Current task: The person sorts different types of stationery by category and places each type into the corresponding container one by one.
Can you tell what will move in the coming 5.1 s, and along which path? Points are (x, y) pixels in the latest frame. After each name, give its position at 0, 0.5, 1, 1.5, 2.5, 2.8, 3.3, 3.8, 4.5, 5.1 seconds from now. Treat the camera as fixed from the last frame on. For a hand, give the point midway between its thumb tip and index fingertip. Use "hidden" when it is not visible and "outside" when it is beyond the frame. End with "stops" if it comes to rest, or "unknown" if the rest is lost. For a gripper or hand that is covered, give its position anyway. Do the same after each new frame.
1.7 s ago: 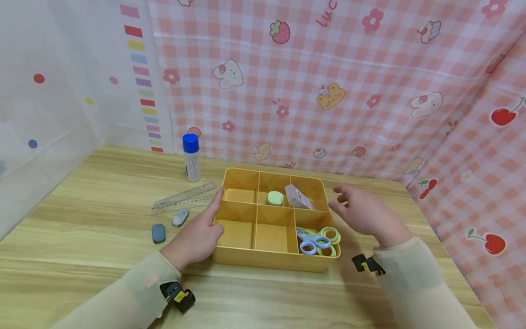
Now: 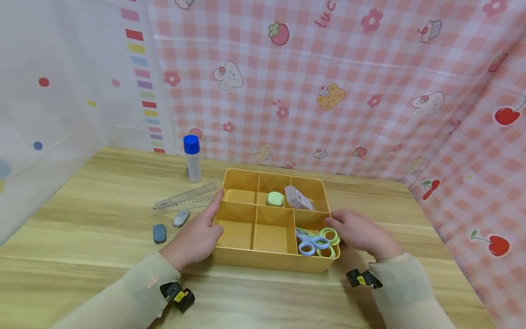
dark blue eraser: (159, 233) (160, 233) (160, 233) (159, 233) (159, 229) (162, 225) (176, 220) (209, 218) (259, 231) (271, 232)
left hand: (222, 202) (205, 194) (171, 222) (169, 228) (170, 229) (174, 226) (189, 219) (218, 217) (264, 230) (275, 229)

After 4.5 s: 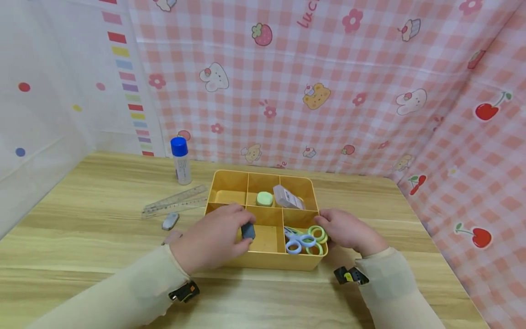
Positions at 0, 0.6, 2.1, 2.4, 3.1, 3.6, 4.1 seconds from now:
dark blue eraser: (247, 231) (259, 231) (270, 234) (272, 235) (258, 240) (249, 243) (249, 243)
left hand: (252, 229) (264, 229) (273, 232) (275, 233) (274, 231) (253, 209) (211, 192)

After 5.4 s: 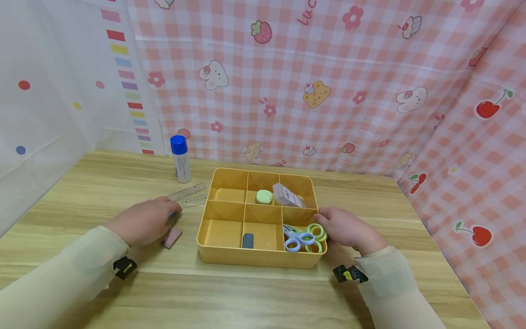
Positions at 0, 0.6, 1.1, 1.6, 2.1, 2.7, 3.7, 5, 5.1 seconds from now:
light gray eraser: (172, 218) (173, 218) (173, 219) (172, 217) (172, 213) (174, 209) (184, 201) (220, 213) (223, 214)
left hand: (180, 217) (181, 217) (181, 217) (179, 216) (179, 213) (181, 209) (192, 199) (227, 211) (230, 213)

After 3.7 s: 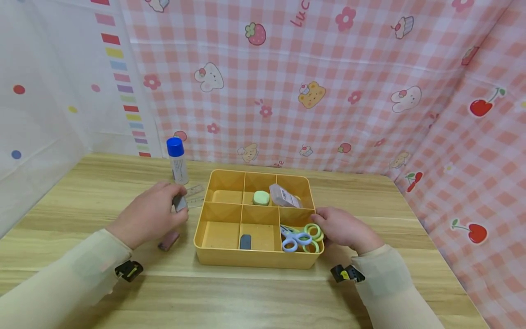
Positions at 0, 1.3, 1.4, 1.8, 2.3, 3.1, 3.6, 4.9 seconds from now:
light gray eraser: (180, 203) (217, 214) (219, 215) (231, 220) (242, 226) (254, 230) (259, 232) (268, 234)
left hand: (189, 201) (223, 213) (226, 214) (238, 218) (249, 225) (261, 226) (264, 227) (272, 232)

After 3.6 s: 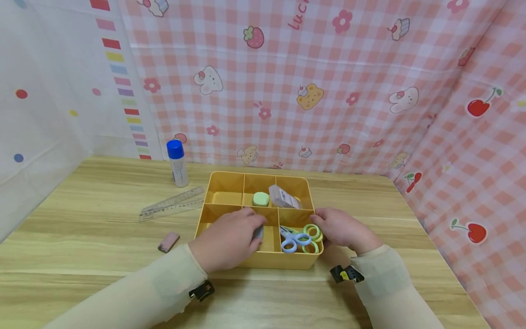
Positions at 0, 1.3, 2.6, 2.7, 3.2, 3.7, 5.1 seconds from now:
light gray eraser: (258, 233) (267, 235) (264, 245) stops
left hand: (264, 228) (271, 233) (259, 228) (253, 224) (218, 215) (193, 212) (181, 237)

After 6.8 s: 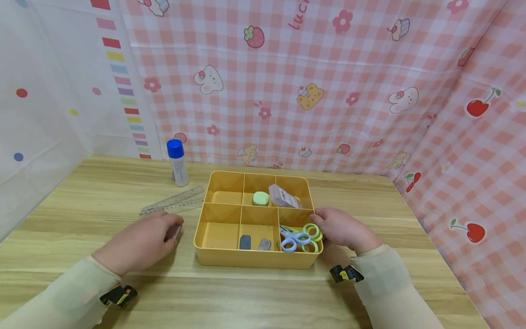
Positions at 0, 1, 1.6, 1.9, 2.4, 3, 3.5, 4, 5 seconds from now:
pink eraser: (173, 232) (174, 225) (176, 222) (177, 220) (181, 219) (186, 220) (193, 223) (201, 225) (215, 229)
left hand: (185, 227) (186, 218) (186, 219) (187, 215) (191, 215) (195, 217) (202, 218) (209, 222) (220, 232)

